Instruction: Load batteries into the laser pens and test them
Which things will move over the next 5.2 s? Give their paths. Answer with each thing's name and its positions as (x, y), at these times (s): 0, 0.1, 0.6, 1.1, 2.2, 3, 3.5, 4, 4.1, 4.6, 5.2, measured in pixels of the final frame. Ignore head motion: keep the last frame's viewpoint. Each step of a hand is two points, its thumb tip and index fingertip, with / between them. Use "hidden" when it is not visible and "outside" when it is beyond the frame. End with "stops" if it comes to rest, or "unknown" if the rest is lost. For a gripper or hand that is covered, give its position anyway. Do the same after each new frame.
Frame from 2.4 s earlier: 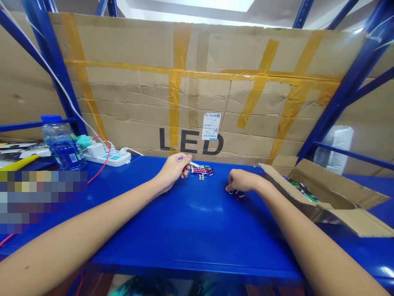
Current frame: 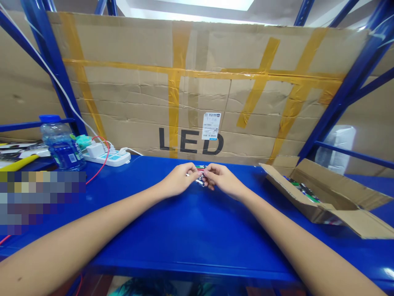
silver laser pen: (195, 178) (195, 178) (195, 175) (197, 175) (196, 165) (199, 170) (206, 172) stops
silver carabiner clip: (204, 175) (204, 174) (203, 172) (204, 172) (209, 167) hidden hidden hidden hidden hidden hidden
left hand: (202, 171)/(197, 177) (202, 171)/(202, 175) (201, 172)/(202, 177) (201, 171)/(200, 176) (195, 162)/(192, 165) (202, 163)/(199, 168) (176, 145)/(188, 155) stops
right hand: (202, 171)/(207, 175) (201, 171)/(206, 175) (203, 171)/(210, 173) (203, 171)/(209, 175) (212, 165)/(208, 168) (201, 174)/(200, 180) (205, 174)/(199, 177) (206, 173)/(198, 174) stops

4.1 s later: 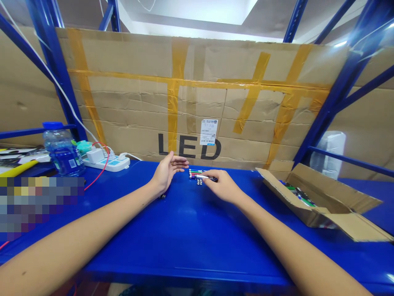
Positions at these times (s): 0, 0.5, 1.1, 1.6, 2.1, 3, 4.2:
silver laser pen: (204, 178) (204, 176) (204, 175) (205, 175) (205, 174) (206, 175) (214, 165)
left hand: (174, 150)/(186, 160) (174, 149)/(188, 160) (175, 149)/(189, 160) (176, 150)/(189, 160) (174, 149)/(188, 160) (171, 146)/(184, 146) (169, 143)/(186, 147)
right hand: (203, 178)/(196, 178) (204, 177)/(198, 178) (204, 176)/(198, 178) (205, 176)/(199, 178) (205, 176)/(200, 177) (206, 176)/(201, 179) (213, 166)/(209, 167)

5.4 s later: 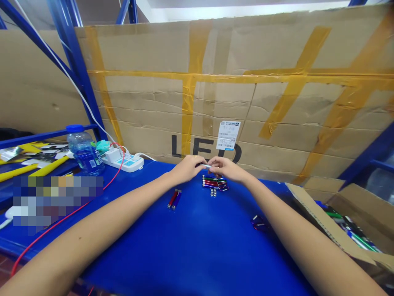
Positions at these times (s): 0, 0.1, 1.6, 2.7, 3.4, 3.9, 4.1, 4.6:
silver laser pen: (207, 166) (211, 166) (211, 175) stops
purple laser pen: (177, 199) (177, 199) (177, 199) (186, 207) (240, 186) (230, 189) (230, 189) (224, 189)
small silver end cap: hidden hidden hidden (181, 191) (199, 214) stops
stack of button batteries: (212, 193) (212, 193) (212, 193) (212, 193) (212, 193) (209, 196) (207, 197) (204, 200)
left hand: (206, 168)/(209, 168) (207, 166)/(209, 166) (205, 172)/(209, 173) (180, 191)/(179, 194) (208, 193)/(214, 195) (211, 197)/(217, 200) (210, 197)/(216, 201) (201, 199)/(207, 204)
right hand: (209, 171)/(209, 168) (216, 168)/(214, 168) (226, 178)/(213, 176) (185, 212)/(181, 209) (236, 190)/(238, 189) (233, 196)/(233, 193) (232, 196)/(232, 192) (226, 200)/(220, 191)

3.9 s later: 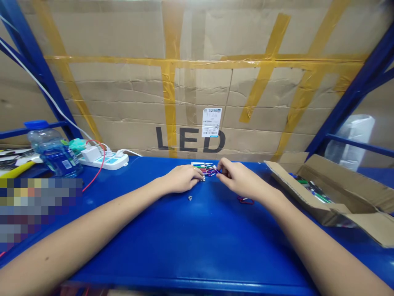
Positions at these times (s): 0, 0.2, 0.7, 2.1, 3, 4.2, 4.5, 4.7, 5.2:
purple laser pen: (217, 172) (217, 172) (211, 173) (206, 176) (205, 179) (204, 179) (204, 178) (204, 179) (198, 174)
left hand: (199, 180)/(205, 183) (199, 180)/(205, 183) (190, 184)/(197, 187) (201, 175)/(206, 176) (190, 183)/(191, 186) (190, 188)/(191, 191) (198, 177)/(202, 176) (200, 180)/(207, 179) (201, 174)/(202, 175)
right hand: (219, 175)/(219, 173) (218, 175)/(218, 172) (213, 179)/(207, 173) (204, 180)/(200, 179) (207, 183)/(203, 184) (205, 184)/(201, 185) (204, 184)/(202, 186) (203, 184)/(198, 183) (197, 184)/(195, 181)

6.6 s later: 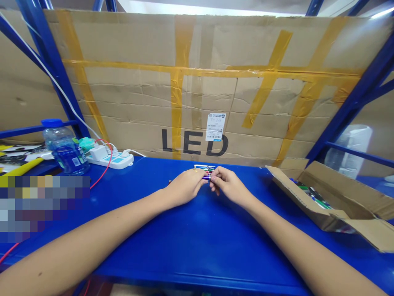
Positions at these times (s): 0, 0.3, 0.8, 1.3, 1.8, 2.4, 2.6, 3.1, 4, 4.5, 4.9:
purple carabiner clip: hidden hidden hidden hidden hidden hidden hidden (244, 197) (216, 183) (213, 177) (212, 177)
right hand: (209, 177)/(213, 179) (210, 178)/(213, 181) (211, 179)/(216, 191) (209, 183)/(215, 194) (208, 184)/(216, 194) (209, 181)/(217, 191) (211, 182)/(218, 192) (240, 191)/(251, 196) (219, 189)/(220, 190) (213, 175)/(221, 179) (212, 175)/(218, 178)

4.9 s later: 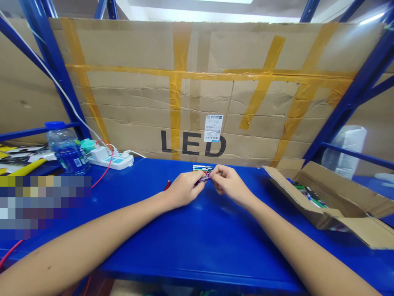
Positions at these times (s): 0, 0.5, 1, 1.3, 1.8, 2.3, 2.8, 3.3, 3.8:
purple laser pen: (199, 181) (204, 177) (204, 176) (201, 166) (203, 175) (207, 175) stops
purple carabiner clip: (209, 176) (211, 174) (210, 174) (217, 167) hidden hidden hidden hidden hidden
left hand: (203, 181)/(203, 185) (206, 175)/(208, 173) (204, 177)/(204, 175) (197, 168)/(197, 167) (203, 178)/(205, 176) (181, 147)/(197, 157) (181, 147)/(196, 159) (182, 148)/(196, 161) (184, 150)/(196, 164)
right hand: (208, 174)/(215, 178) (214, 173)/(217, 178) (213, 174)/(214, 179) (221, 164)/(221, 170) (209, 177)/(210, 186) (214, 174)/(216, 183) (213, 175)/(212, 181) stops

